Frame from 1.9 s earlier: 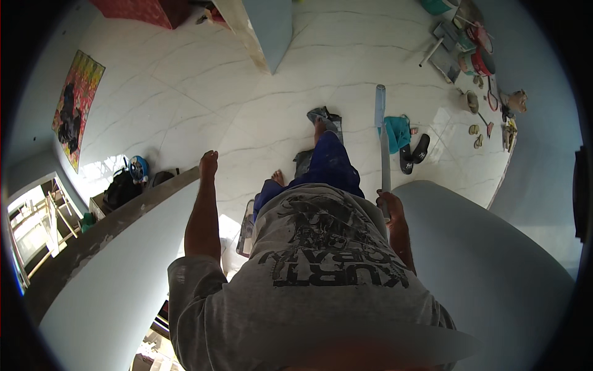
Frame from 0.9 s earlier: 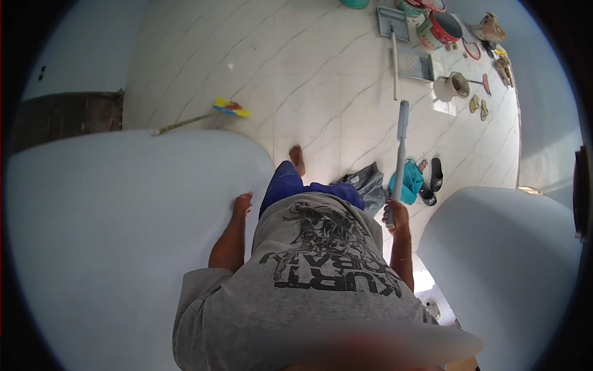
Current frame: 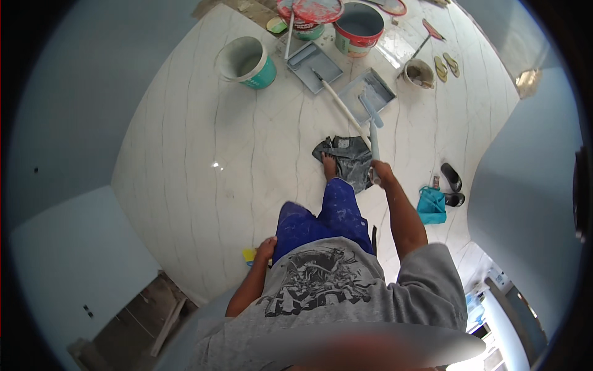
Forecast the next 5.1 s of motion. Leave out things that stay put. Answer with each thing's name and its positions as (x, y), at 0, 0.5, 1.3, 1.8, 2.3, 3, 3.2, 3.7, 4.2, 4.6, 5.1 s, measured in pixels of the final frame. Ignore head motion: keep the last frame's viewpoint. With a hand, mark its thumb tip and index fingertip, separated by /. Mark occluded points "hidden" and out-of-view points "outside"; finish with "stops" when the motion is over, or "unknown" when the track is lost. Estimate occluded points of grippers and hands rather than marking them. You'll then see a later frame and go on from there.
grey-handled paint roller: (373, 132) (370, 98) (354, 107) (346, 100) (346, 100) (356, 112) (357, 108) (365, 116) (354, 111) (304, 55) (304, 55)
large grey paint tray: (314, 68) (314, 68) (314, 68) (314, 68) (314, 68) (305, 66) (308, 67) (300, 66) (297, 58) stops
paint roller with long white handle: (330, 90) (330, 90) (330, 90) (330, 90) (330, 90) (320, 88) (320, 87) (302, 83) (293, 77) stops
left hand: (274, 236)/(273, 238) (248, 179)/(241, 169) (226, 131)/(219, 131) (215, 102)/(209, 110) (209, 84)/(212, 96) (310, 102)/(307, 105) (307, 102)/(306, 104) (285, 98)/(283, 97) (245, 112)/(246, 116) (196, 65)/(195, 66) (224, 53)/(218, 53)
right hand: (369, 162)/(369, 166) (355, 123)/(355, 128) (324, 144)/(332, 146) (291, 102)/(300, 105) (264, 98)/(272, 101) (328, 140)/(342, 142) (327, 137)/(339, 139) (340, 146)/(352, 146) (321, 137)/(332, 135) (263, 59)/(268, 58) (284, 36)/(287, 38)

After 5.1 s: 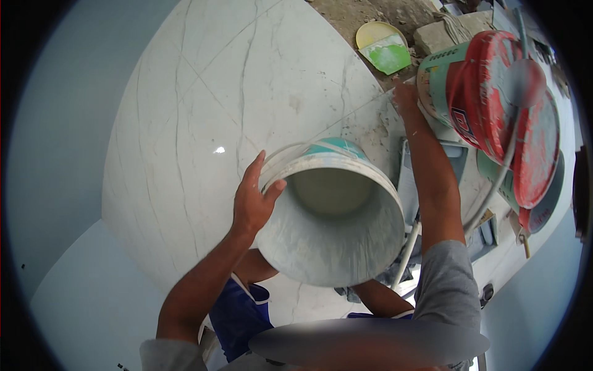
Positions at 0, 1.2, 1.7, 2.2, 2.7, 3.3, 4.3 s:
teal and white bucket: (331, 215) hidden hidden (322, 215) (329, 205) (318, 190) (307, 185)
green plastic scraper: (389, 57) (386, 103) (392, 104) stops
yellow plate: (379, 39) (379, 39) (373, 43) (365, 39) (446, 153) (467, 289) (470, 281)
right hand: (391, 78)/(392, 82) (397, 94)/(403, 97) (387, 58)/(388, 62) (390, 61)/(389, 59) (472, 160)/(474, 144) (461, 293)/(465, 288) (460, 279)/(459, 277)

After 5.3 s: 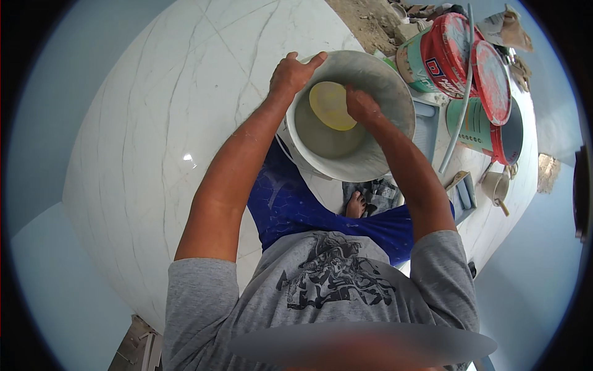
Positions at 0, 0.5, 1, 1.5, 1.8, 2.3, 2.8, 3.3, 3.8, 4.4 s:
teal and white bucket: (350, 116) (347, 116) (340, 115) (337, 117) (335, 117) (339, 117) (345, 118) (355, 115) (354, 116) (345, 116)
yellow plate: (333, 106) (323, 113) (443, 123) (473, 174) (440, 148) (438, 128) (491, 168) (349, 118) (328, 119) (440, 122)
left hand: (324, 57)/(290, 56) (319, 57)/(285, 55) (317, 54)/(285, 53) (311, 53)/(281, 53) (308, 54)/(278, 52) (313, 54)/(280, 53) (319, 55)/(286, 53) (328, 56)/(290, 53) (329, 57)/(289, 52) (321, 56)/(284, 52)
right hand: (351, 98)/(350, 92) (357, 108)/(348, 99) (474, 145)/(471, 128) (484, 195)/(483, 187) (450, 165)/(447, 163) (452, 139)/(449, 142) (502, 192)/(499, 184) (380, 110)/(377, 100) (353, 113)/(350, 108) (471, 139)/(466, 123)

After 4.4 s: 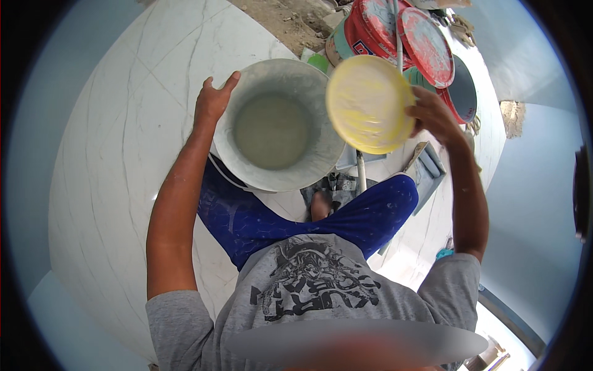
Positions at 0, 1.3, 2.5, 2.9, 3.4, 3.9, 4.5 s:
teal and white bucket: (278, 125) (269, 130) (282, 124) (282, 124) (279, 127) (264, 126) (242, 131)
yellow plate: (371, 104) (357, 106) (276, 123) (273, 131) (284, 107) (435, 139) (440, 187)
left hand: (239, 75)/(208, 80) (229, 78)/(196, 81) (242, 75)/(208, 80) (243, 76)/(208, 80) (239, 75)/(207, 78) (225, 74)/(197, 79) (207, 75)/(186, 82)
right hand: (408, 110)/(400, 95) (376, 113)/(375, 115) (296, 109)/(294, 100) (294, 119)/(292, 116) (324, 104)/(314, 92) (458, 161)/(455, 147) (443, 205)/(441, 201)

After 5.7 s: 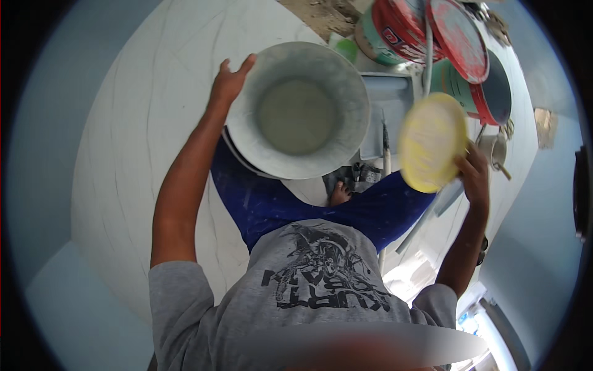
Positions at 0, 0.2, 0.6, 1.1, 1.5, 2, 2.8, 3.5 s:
teal and white bucket: (297, 110) (293, 109) (297, 105) (293, 110) (276, 111) (253, 114) (257, 114) (296, 109)
yellow plate: (433, 142) (311, 116) (290, 119) (298, 97) (452, 127) (470, 201) (490, 195) (298, 114)
left hand: (250, 60)/(220, 64) (247, 61)/(215, 67) (252, 58)/(218, 62) (249, 59)/(213, 63) (233, 61)/(204, 65) (214, 61)/(193, 65) (218, 60)/(197, 66) (251, 59)/(217, 62)
right hand: (459, 158)/(455, 139) (347, 101)/(338, 89) (303, 100)/(300, 96) (337, 91)/(326, 78) (475, 151)/(473, 134) (470, 218)/(469, 216) (491, 209)/(492, 211) (325, 96)/(317, 85)

